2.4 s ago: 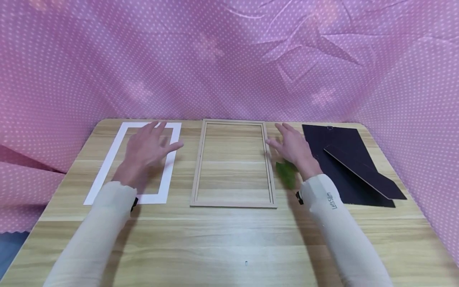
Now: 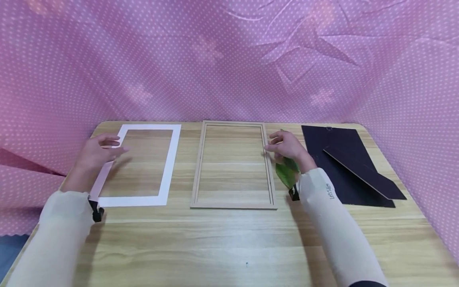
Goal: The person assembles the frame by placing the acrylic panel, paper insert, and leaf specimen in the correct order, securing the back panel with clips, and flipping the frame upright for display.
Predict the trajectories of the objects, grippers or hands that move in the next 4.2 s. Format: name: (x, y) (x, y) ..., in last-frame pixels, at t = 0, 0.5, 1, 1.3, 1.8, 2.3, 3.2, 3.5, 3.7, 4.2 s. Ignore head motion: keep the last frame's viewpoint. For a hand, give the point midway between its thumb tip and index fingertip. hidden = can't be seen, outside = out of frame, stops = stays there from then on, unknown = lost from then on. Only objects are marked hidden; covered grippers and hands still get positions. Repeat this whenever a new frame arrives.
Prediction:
left hand: (122, 143) (118, 144) (116, 145) (116, 146) (118, 150) (117, 151) (113, 151) (111, 155) stops

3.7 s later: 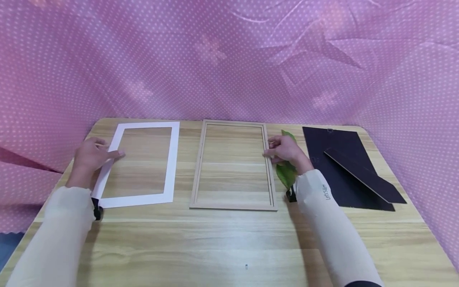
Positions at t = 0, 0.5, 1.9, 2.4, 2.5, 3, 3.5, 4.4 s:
clear acrylic panel: (140, 161) (140, 161) (146, 157) (154, 156) (156, 156) (169, 155) (181, 153) (197, 151)
left hand: (111, 148) (110, 149) (112, 146) (116, 146) (118, 147) (130, 146) (143, 144) (162, 141)

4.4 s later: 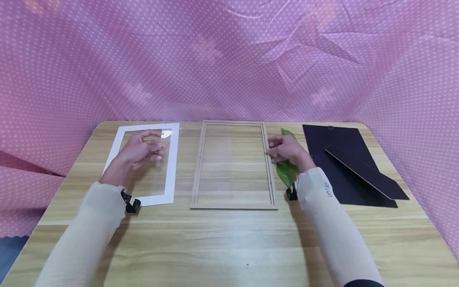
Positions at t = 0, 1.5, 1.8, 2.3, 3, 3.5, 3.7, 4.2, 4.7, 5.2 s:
clear acrylic panel: (195, 151) (218, 153) (223, 153) (229, 154) (233, 156) (234, 158) (233, 159) stops
left hand: (160, 141) (180, 143) (185, 144) (192, 143) (197, 144) (198, 147) (199, 147) (200, 148) stops

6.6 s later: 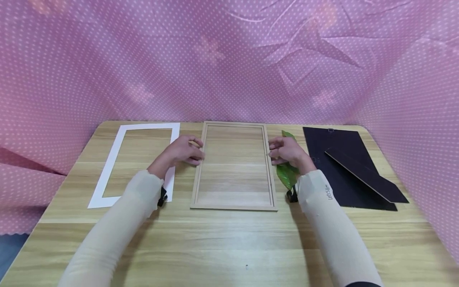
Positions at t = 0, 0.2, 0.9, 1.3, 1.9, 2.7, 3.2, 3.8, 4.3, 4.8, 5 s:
left hand: (201, 151) (198, 146) (180, 139) (169, 138) (152, 140) (133, 143) (118, 146) (109, 151) (105, 154) (108, 156) (111, 157)

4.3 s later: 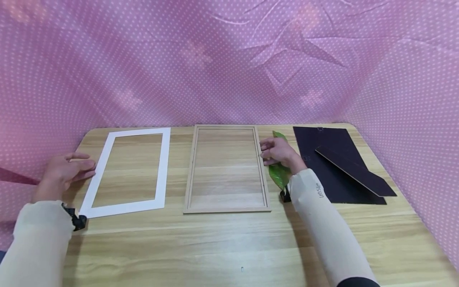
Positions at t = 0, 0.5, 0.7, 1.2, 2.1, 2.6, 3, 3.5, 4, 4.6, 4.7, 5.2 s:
white paper mat insert: (131, 167) (131, 167) (131, 168) (133, 167) (135, 166) (138, 162) (142, 162) (143, 157) (144, 153) (158, 155) (160, 154) (170, 155)
left hand: (93, 160) (96, 162) (99, 163) (99, 164) (98, 161) (104, 159) (110, 155) (106, 147) (108, 147) (124, 147) (126, 147) (136, 146)

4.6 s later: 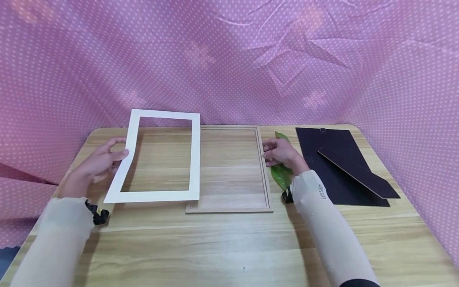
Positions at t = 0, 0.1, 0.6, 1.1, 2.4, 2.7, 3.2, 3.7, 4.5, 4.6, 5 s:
white paper mat insert: (161, 155) (163, 154) (173, 154) (189, 155) (211, 157) (216, 158) (221, 159) (224, 160) (229, 164) stops
left hand: (128, 146) (130, 146) (139, 145) (154, 145) (177, 147) (182, 147) (187, 148) (191, 149) (195, 152) stops

